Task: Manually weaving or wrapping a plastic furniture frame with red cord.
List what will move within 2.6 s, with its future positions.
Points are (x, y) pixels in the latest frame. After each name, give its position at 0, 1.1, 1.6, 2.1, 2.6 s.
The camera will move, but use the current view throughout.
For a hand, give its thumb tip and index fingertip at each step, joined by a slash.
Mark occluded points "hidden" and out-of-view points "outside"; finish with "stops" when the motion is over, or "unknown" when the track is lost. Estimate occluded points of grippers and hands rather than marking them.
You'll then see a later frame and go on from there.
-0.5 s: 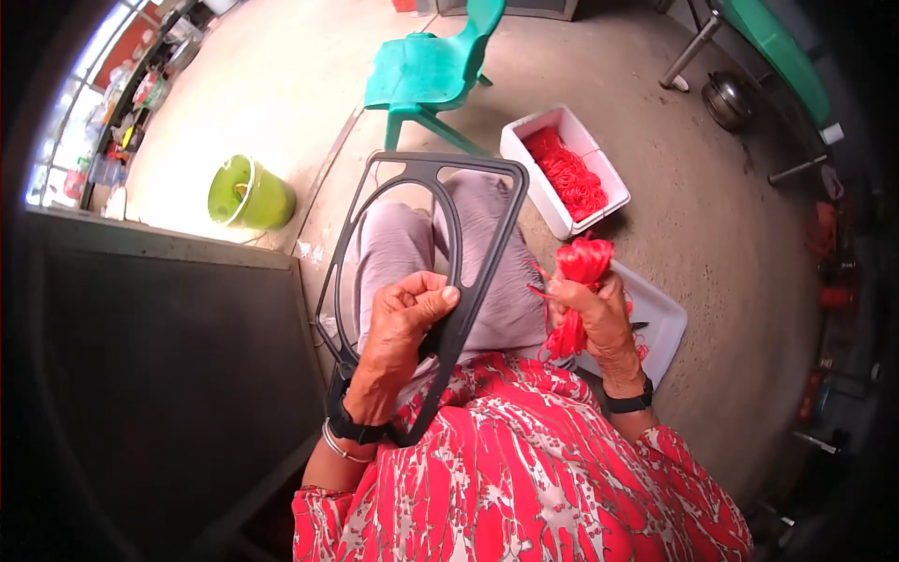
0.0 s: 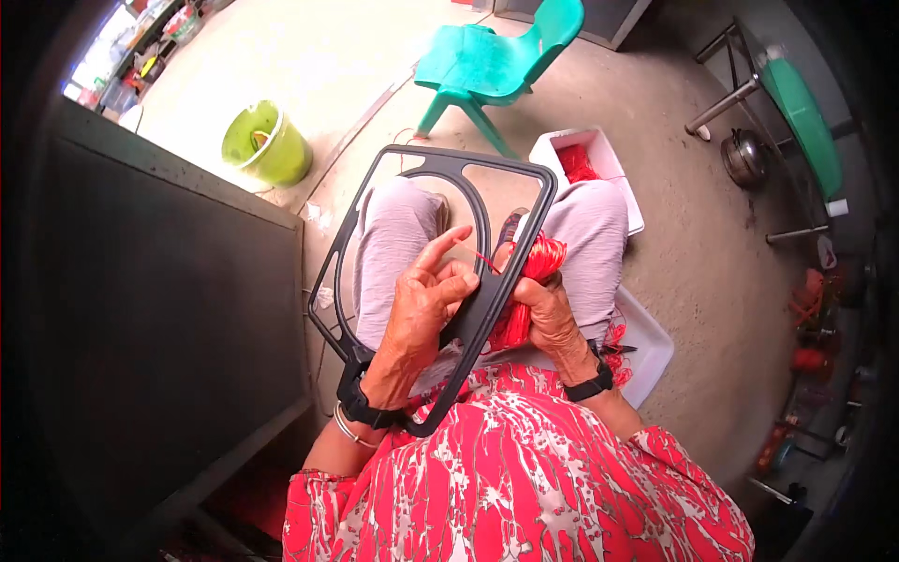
black plastic frame: (433, 281) (420, 284) (397, 284) stops
bundle of red cord: (525, 289) (514, 294) (474, 311) (467, 330) (477, 318)
left hand: (477, 279)/(473, 239) (468, 259)/(469, 261) (432, 282)/(427, 276) (422, 319)/(421, 319) (426, 322)/(419, 313)
right hand: (506, 279)/(504, 266) (504, 272)/(491, 266) (460, 294)/(454, 296) (448, 322)/(440, 320) (456, 311)/(446, 300)

